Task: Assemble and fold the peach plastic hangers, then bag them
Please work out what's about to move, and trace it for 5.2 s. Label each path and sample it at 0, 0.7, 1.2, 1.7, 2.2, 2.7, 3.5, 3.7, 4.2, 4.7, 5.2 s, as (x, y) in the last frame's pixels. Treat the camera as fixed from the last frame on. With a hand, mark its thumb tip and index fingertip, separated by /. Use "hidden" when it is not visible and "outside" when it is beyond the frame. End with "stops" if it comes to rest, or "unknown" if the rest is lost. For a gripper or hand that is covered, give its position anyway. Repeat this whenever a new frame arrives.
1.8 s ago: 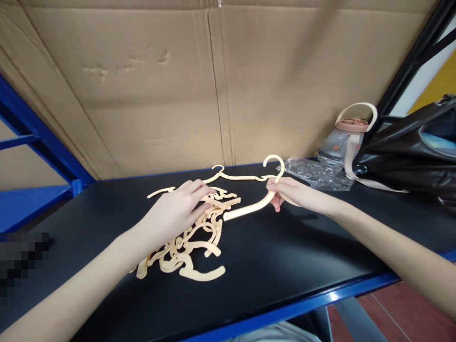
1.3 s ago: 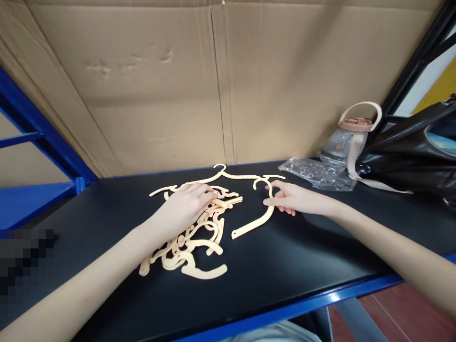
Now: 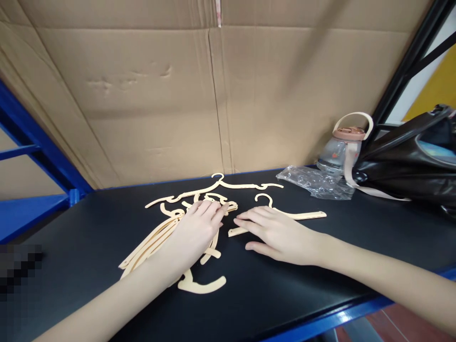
peach hanger body with hook: (271, 209) (269, 208) (273, 208) (274, 209) (273, 211) (272, 211) (274, 209) (275, 209) (278, 210) (285, 216) (284, 214)
notched peach hanger end piece: hidden hidden hidden (217, 198) (217, 198) (217, 198) (224, 201) (227, 199) (222, 200) (214, 200) (213, 224)
left hand: (219, 220)/(227, 208) (217, 202)/(218, 205) (225, 207)/(222, 203) (195, 196)/(196, 207) (192, 199)/(195, 204) (185, 207)/(188, 215) (223, 197)/(227, 198) (235, 195)/(228, 202) (237, 182)/(244, 182) (213, 201)/(219, 196) (223, 217)/(225, 218)
right hand: (247, 247)/(235, 227) (248, 230)/(234, 230) (254, 226)/(242, 227) (254, 233)/(239, 233) (254, 238)/(239, 237) (253, 241)/(241, 242) (253, 240)/(245, 241) (253, 240)/(243, 239) (251, 240)/(242, 241) (249, 232)/(245, 234) (247, 230)/(248, 231)

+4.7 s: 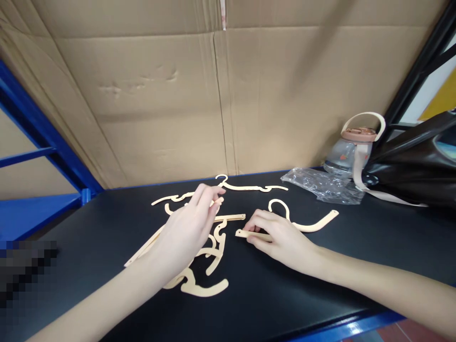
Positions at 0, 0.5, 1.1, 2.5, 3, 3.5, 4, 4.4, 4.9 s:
notched peach hanger end piece: (216, 202) (215, 226) (219, 240) (218, 257) (215, 252) (219, 253) (220, 264) (227, 263) hidden
left hand: (215, 203)/(221, 199) (225, 219)/(227, 220) (232, 234)/(234, 236) (233, 244)/(240, 250) (232, 228)/(232, 238) (235, 242)/(244, 236) (235, 262)/(240, 279) (230, 257)/(229, 281) (218, 262)/(220, 275)
right hand: (251, 235)/(248, 237) (249, 233)/(251, 234) (248, 235)/(252, 238) (246, 250)/(247, 250) (248, 251)/(248, 252) (249, 242)/(252, 244) (248, 256)/(249, 260) (248, 257)/(248, 264) (246, 254)/(245, 260)

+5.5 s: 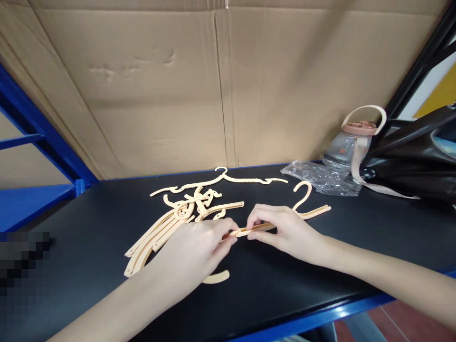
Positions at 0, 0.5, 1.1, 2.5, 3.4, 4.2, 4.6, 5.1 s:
peach hanger body with hook: (293, 211) (296, 216) (257, 152) (206, 173) (228, 197) (219, 183) (196, 165) (184, 159)
notched peach hanger end piece: hidden hidden hidden (111, 227) (125, 222) (119, 191) (98, 200) (83, 210)
long curved peach hanger arm: (220, 206) (220, 206) (220, 206) (220, 206) (265, 188) (275, 181) (280, 207) (251, 229)
left hand: (233, 234)/(234, 242) (232, 233)/(229, 247) (209, 194)/(203, 202) (200, 191)/(195, 196) (219, 210)/(217, 211) (206, 197)/(209, 189) (187, 181)/(188, 178) (178, 176)/(181, 165)
right hand: (250, 234)/(252, 234) (248, 238)/(249, 235) (279, 186)/(273, 178) (254, 223)/(240, 205) (278, 172)/(276, 177) (274, 178)/(266, 182) (269, 188)/(259, 180) (257, 204)/(256, 200)

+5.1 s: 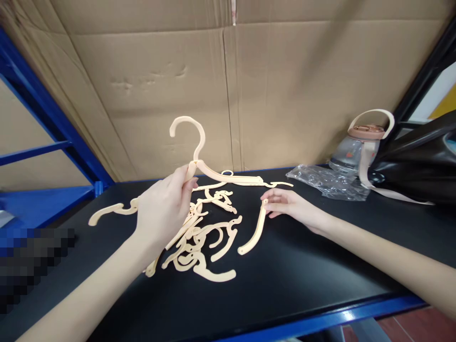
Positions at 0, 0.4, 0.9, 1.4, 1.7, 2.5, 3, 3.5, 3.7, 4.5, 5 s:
peach hanger body with hook: (195, 163) (199, 166) (206, 171) (225, 185) (223, 181) (222, 184) (223, 193) (223, 196) (223, 201) (227, 215) (218, 214)
notched peach hanger end piece: (112, 209) (118, 221) (121, 223) (132, 226) (144, 224) (139, 221) (143, 227) (147, 227) (145, 225) (152, 221) (153, 212)
long curved peach hanger arm: (257, 231) (237, 239) (231, 262) stops
notched peach hanger end piece: (229, 239) (229, 239) (229, 239) (233, 238) (263, 212) (275, 207) (281, 204) (291, 213) (287, 213) (287, 206) (278, 202)
left hand: (191, 179)/(193, 169) (194, 183)/(196, 173) (201, 189)/(202, 181) (216, 201)/(217, 200) (215, 200)/(217, 197) (215, 199)/(212, 200) (217, 205)/(215, 211) (215, 209)/(210, 214) (214, 212)/(206, 219) (258, 231)/(261, 235) (249, 218)/(250, 222)
right hand: (263, 207)/(262, 202) (258, 225)/(262, 227) (250, 229)/(237, 221) (251, 225)/(250, 224) (267, 191)/(266, 192) (272, 190)/(267, 190) (270, 201)/(265, 199) (274, 194)/(267, 192) (274, 215)/(272, 208) (280, 209)/(282, 209) (274, 205)/(273, 210)

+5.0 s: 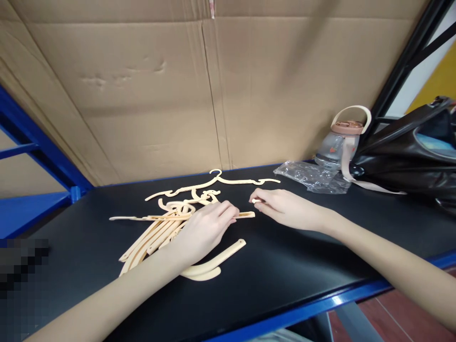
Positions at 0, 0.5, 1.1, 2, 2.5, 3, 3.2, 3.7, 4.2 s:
peach hanger body with hook: (202, 216) (197, 219) (197, 219) (196, 221) (199, 219) (198, 218) (196, 217) (205, 170) (221, 155)
notched peach hanger end piece: (128, 219) (96, 245) (98, 246) (98, 248) (113, 237) (113, 238) (114, 236) (135, 199) (158, 175)
notched peach hanger end piece: (258, 200) (256, 196) (254, 201) (255, 209) (259, 211) (257, 211) (261, 206) (270, 193) (276, 182)
left hand: (233, 218)/(235, 222) (230, 212)/(230, 215) (229, 214)/(231, 217) (226, 219)/(231, 223) (231, 220)/(233, 224) (232, 220)/(234, 224) (235, 219)/(238, 214) (222, 203)/(223, 203) (137, 174)/(166, 187)
right hand: (258, 203)/(258, 208) (255, 199)/(254, 202) (254, 206)/(257, 211) (255, 214)/(260, 219) (257, 215)/(256, 215) (252, 214)/(254, 218) (252, 213)/(256, 218) (257, 192)/(258, 200) (264, 180)/(263, 187)

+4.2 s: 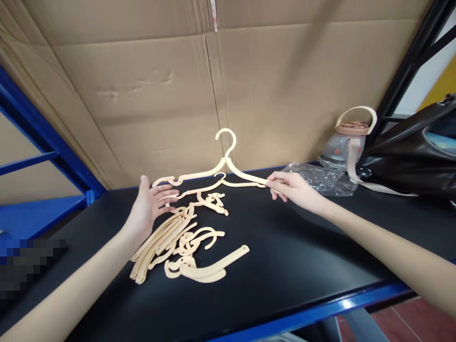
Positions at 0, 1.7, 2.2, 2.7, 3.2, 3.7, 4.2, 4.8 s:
peach hanger body with hook: (225, 160) (212, 167) (218, 173) (219, 180) stops
notched peach hanger end piece: (166, 180) (145, 190) (164, 195) (165, 200) stops
notched peach hanger end piece: (279, 185) (253, 182) (248, 184) (250, 187) (251, 187) stops
left hand: (146, 178)/(173, 190) (123, 176)/(145, 175) (175, 193)/(173, 195) (181, 197)/(176, 197) (181, 199)/(175, 199) (180, 198)/(174, 200) (181, 201)/(175, 199) (181, 198)/(173, 191)
right hand: (266, 184)/(266, 190) (246, 184)/(246, 182) (249, 183)/(247, 181) (251, 186)/(248, 184) (251, 187)/(249, 183) (250, 187)/(250, 188) (250, 187)/(249, 186) (251, 186)/(248, 179)

